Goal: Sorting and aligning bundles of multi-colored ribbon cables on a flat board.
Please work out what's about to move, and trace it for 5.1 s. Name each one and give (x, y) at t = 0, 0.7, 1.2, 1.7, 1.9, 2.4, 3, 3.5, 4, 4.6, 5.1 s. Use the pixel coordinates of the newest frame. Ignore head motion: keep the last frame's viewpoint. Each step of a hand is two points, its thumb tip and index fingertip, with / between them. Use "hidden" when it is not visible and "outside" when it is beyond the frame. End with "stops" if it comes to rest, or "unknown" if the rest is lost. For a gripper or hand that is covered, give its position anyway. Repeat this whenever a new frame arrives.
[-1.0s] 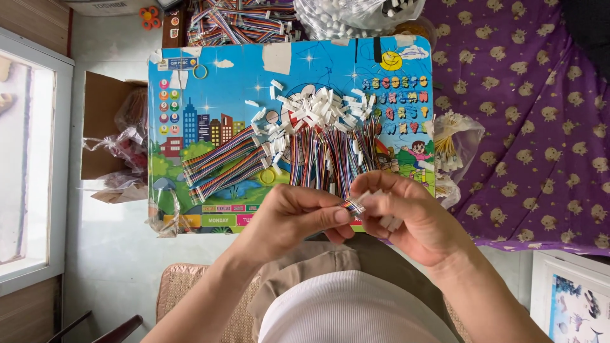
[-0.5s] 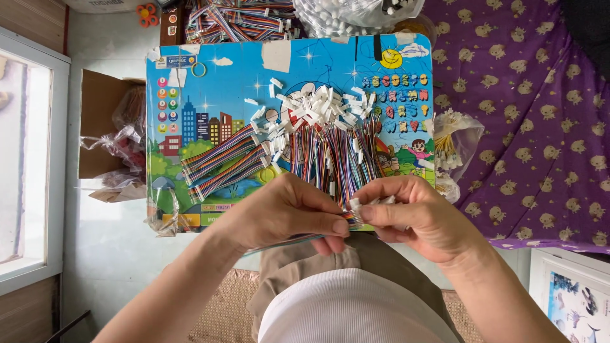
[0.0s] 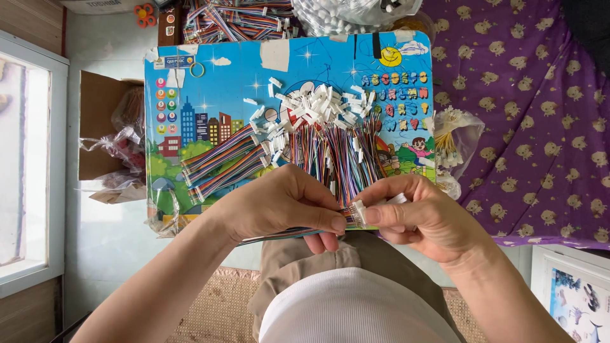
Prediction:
multi-colored ribbon cable: (294, 232) (302, 222) (334, 198) (322, 205) (327, 206) (304, 193) (251, 177) (244, 176) (247, 184) (255, 174) (320, 192)
small white plastic connector: (359, 212) (357, 209) (353, 197) (346, 201) (345, 204) (353, 191) stops
handful of white connectors: (396, 200) (396, 202) (389, 199) (385, 207) (385, 210) (386, 196) (387, 199) (388, 194) (386, 199) (391, 192) (391, 198)
left hand: (343, 231)/(349, 227) (344, 223)/(345, 222) (330, 207)/(333, 221) (332, 205)/(339, 221) (335, 207)/(339, 225) (335, 201)/(324, 182) (346, 200)/(337, 197) (343, 196)/(332, 193) (347, 196)/(348, 193) (352, 197)/(341, 198) (338, 198)/(316, 206)
right hand: (368, 217)/(357, 205) (358, 214)/(354, 208) (357, 203)/(354, 199) (345, 209)/(346, 202) (341, 208)/(340, 202) (355, 199)/(358, 194) (356, 202)/(354, 198) (361, 197)/(360, 191) (356, 198)/(356, 198) (363, 194)/(362, 190) (357, 200)/(358, 192)

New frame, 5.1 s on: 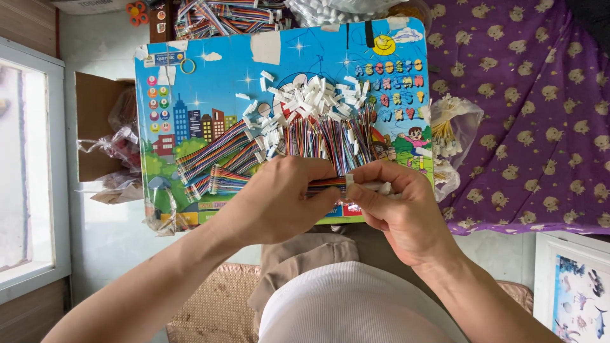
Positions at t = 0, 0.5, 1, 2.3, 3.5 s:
multi-colored ribbon cable: (310, 185) (310, 194) (217, 153) (208, 146) (208, 146)
multi-colored ribbon cable: hidden hidden hidden (301, 175) (325, 218)
left hand: (330, 191)/(307, 199) (325, 182)/(320, 199) (243, 134)/(246, 135) (319, 172)/(325, 173) (350, 190)/(352, 201)
right hand: (349, 191)/(350, 184) (347, 199)/(348, 193) (369, 168)/(360, 169) (318, 214)/(325, 218) (353, 167)/(352, 199)

